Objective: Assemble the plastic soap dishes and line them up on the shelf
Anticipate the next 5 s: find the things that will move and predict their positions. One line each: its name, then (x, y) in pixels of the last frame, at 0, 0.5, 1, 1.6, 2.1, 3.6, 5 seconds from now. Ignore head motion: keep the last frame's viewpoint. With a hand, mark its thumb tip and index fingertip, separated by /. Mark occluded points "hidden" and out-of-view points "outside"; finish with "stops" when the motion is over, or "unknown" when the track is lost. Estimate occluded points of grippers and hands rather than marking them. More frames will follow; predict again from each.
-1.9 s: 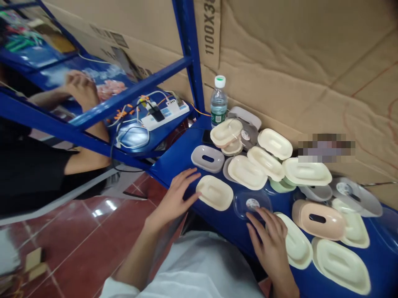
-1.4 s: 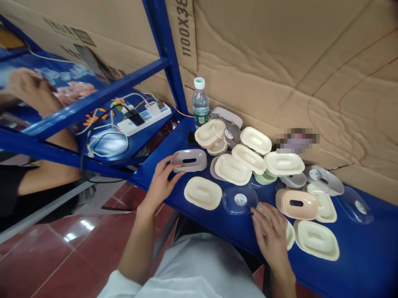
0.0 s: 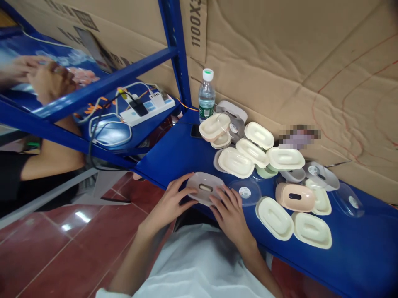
gray slotted soap dish tray: (206, 189) (207, 186) (205, 190) (212, 185) (210, 190) (369, 260) (362, 237)
clear lid with sticker: hidden hidden hidden (228, 167) (211, 189) (375, 261) (369, 237)
clear lid with sticker: (245, 192) (245, 192) (245, 192) (245, 192) (245, 192) (245, 192) (219, 188)
left hand: (194, 200)/(197, 192) (195, 197)/(201, 190) (196, 202)/(197, 188) (208, 201)/(203, 171) (204, 205)/(202, 176) (216, 194)/(222, 179) (210, 190)/(215, 187)
right hand: (213, 207)/(208, 198) (216, 205)/(208, 197) (249, 178)/(242, 163) (227, 177)/(224, 180) (214, 206)/(203, 198) (343, 252)/outside (239, 187)/(236, 176)

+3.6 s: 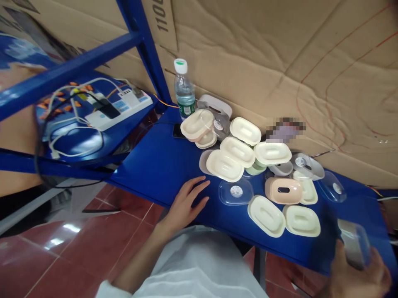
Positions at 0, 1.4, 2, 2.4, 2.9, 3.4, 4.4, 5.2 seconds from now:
gray slotted soap dish tray: (351, 243) (346, 225) stops
clear lid with sticker: (356, 243) (353, 226) stops
clear lid with sticker: (236, 191) (207, 191) (207, 186) stops
cream soap dish base: (225, 166) (227, 165) (210, 207) (192, 202) (225, 183) hidden hidden hidden
gray slotted soap dish tray: (204, 162) (204, 162) (217, 161) (203, 183) (205, 180) (216, 184) (216, 193) (193, 189)
left hand: (204, 197)/(209, 181) (197, 195)/(202, 190) (204, 171)/(213, 170) (185, 184)/(196, 180) (196, 199)/(202, 189) (199, 199)/(214, 193) (204, 201)/(197, 177) (179, 188)/(177, 177)
right hand: (329, 238)/(378, 246) (228, 187)/(225, 176) (218, 227)/(211, 227) (209, 215)/(199, 210) (224, 207)/(210, 202) (228, 196)/(238, 181) (228, 202)/(238, 183) (220, 202)/(214, 192)

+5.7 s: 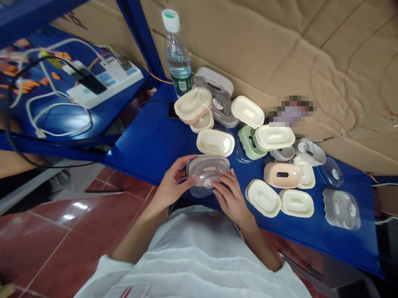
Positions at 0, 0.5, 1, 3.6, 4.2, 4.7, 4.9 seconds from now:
clear lid with sticker: (208, 180) (214, 175) (217, 174) (367, 218) (363, 195) stops
gray slotted soap dish tray: (208, 170) (211, 174) (215, 173) (359, 217) (357, 194) (361, 196) (361, 196)
cream soap dish base: (215, 142) (215, 142) (215, 142) (215, 142) (214, 145) (219, 162) (219, 163)
cream soap dish base: (263, 198) (263, 198) (263, 198) (263, 198) (263, 198) (265, 193) (249, 188)
left hand: (199, 175)/(195, 156) (209, 187)/(199, 163) (210, 182)/(204, 162) (199, 170)/(203, 167) (204, 167)/(207, 157) (210, 176)/(214, 173) (210, 176)/(214, 173)
right hand: (217, 190)/(208, 182) (219, 186)/(221, 169) (221, 183)/(224, 166) (364, 220)/(368, 212) (345, 199)/(350, 188) (257, 205)/(255, 195) (241, 203)/(231, 196)

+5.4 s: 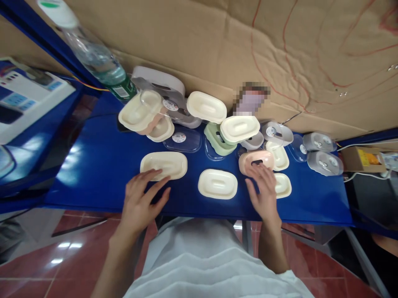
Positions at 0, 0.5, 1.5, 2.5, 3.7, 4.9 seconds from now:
pink slotted soap dish tray: (256, 162) (257, 176) (219, 183) (219, 181) (212, 186) (236, 192)
clear lid with sticker: hidden (255, 156) (255, 156) (255, 156) (213, 186) (238, 193)
left hand: (166, 188)/(170, 179) (180, 183)/(181, 167) (161, 159)/(164, 147) (213, 195)/(219, 176) (204, 201)/(202, 168) (218, 207)/(220, 189)
right hand: (247, 182)/(245, 170) (249, 188)/(250, 179) (210, 201)/(201, 193) (243, 180)/(243, 166) (220, 202)/(211, 188) (247, 199)/(260, 176)

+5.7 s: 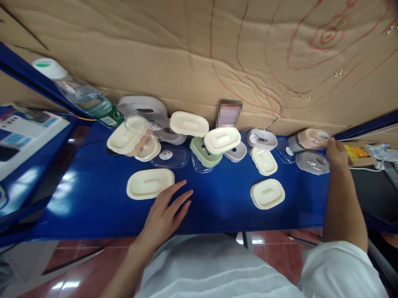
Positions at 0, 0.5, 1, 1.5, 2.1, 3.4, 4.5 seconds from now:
cream soap dish base: (222, 139) (219, 145) (221, 170) (209, 200) (190, 201) hidden hidden
green slotted soap dish tray: hidden hidden (217, 153) (217, 153) (212, 196) (190, 207) (195, 208)
clear lid with sticker: (201, 165) (201, 165) (201, 165) (201, 165) (201, 165) (190, 169) (205, 204)
left hand: (187, 200)/(194, 188) (207, 176)/(215, 167) (203, 187)/(205, 173) (202, 223)/(207, 207) (192, 215)/(191, 196) (185, 223)/(185, 207) (191, 223)/(191, 192)

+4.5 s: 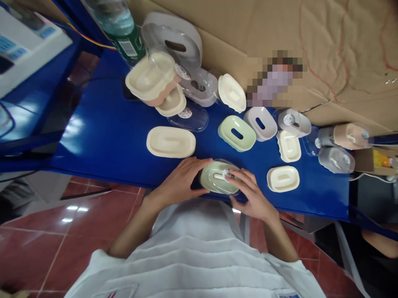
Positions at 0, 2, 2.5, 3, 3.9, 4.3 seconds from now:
cream soap dish base: (171, 142) (166, 141) (165, 142) (182, 147) hidden hidden
green slotted soap dish tray: (220, 177) hidden (347, 158) (355, 157) stops
clear lid with sticker: (224, 175) hidden (355, 159) (363, 157) stops
green slotted soap dish tray: (236, 133) (236, 133) (236, 133) (236, 133) (200, 150) (199, 154)
left hand: (208, 189)/(213, 161) (177, 165)/(182, 157) (172, 161)/(174, 150) (181, 161)/(182, 154) (184, 164)/(191, 150) (181, 159)/(191, 146)

